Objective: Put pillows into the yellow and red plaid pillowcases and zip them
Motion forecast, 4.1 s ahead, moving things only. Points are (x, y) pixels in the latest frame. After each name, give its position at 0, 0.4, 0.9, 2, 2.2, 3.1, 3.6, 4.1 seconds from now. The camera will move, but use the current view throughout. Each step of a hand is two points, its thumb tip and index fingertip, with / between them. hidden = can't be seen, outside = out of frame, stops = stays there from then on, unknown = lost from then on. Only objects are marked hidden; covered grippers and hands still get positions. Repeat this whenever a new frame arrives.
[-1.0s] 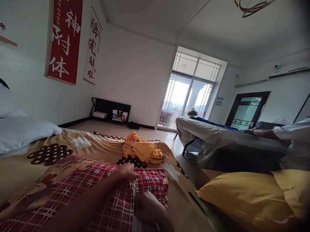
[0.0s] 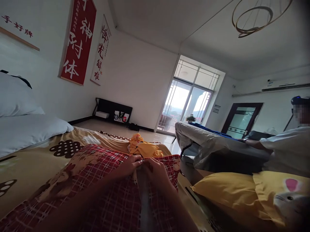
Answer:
red plaid pillow: (107, 190) (104, 195) (104, 206) (106, 205) (106, 206) (103, 206) stops
left hand: (143, 163)/(142, 165) (143, 164)/(141, 168) (146, 172)/(144, 176) (154, 160)/(157, 164) (154, 158)/(156, 161) (147, 153)/(147, 154) (147, 172)/(150, 174) (145, 166)/(149, 167)
right hand: (145, 165)/(142, 165) (146, 168)/(144, 168) (152, 172)/(150, 178) (154, 163)/(154, 167) (155, 162)/(153, 166) (150, 181)/(149, 185) (151, 176)/(147, 176) (150, 192)/(151, 201)

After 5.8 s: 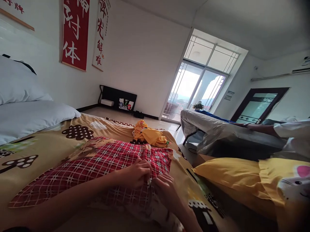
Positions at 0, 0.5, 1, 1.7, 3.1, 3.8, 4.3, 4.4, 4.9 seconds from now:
left hand: (144, 179)/(148, 182) (146, 179)/(152, 180) (148, 175)/(151, 176) (149, 177)/(148, 178) (149, 174)/(150, 173) (151, 190)/(154, 186) (150, 211)/(154, 200) (150, 211)/(153, 201) (150, 213)/(152, 203)
right hand: (154, 182)/(154, 189) (152, 183)/(153, 189) (152, 186)/(151, 192) (153, 184)/(152, 189) (149, 190)/(150, 180) (146, 212)/(146, 200) (154, 207)/(148, 206) (157, 209)/(148, 206) (157, 211)/(149, 209)

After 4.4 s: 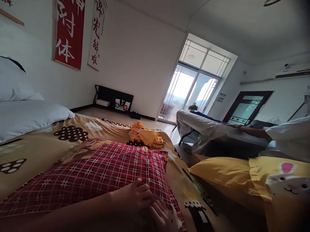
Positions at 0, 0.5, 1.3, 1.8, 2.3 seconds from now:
left hand: (146, 213)/(150, 203) (147, 216)/(149, 205) (145, 213)/(148, 205) (145, 201)/(146, 202) (141, 201)/(135, 200)
right hand: (154, 211)/(145, 209) (154, 213)/(146, 211) (188, 212)/(184, 211) (192, 211)/(191, 203) (157, 215)/(155, 214)

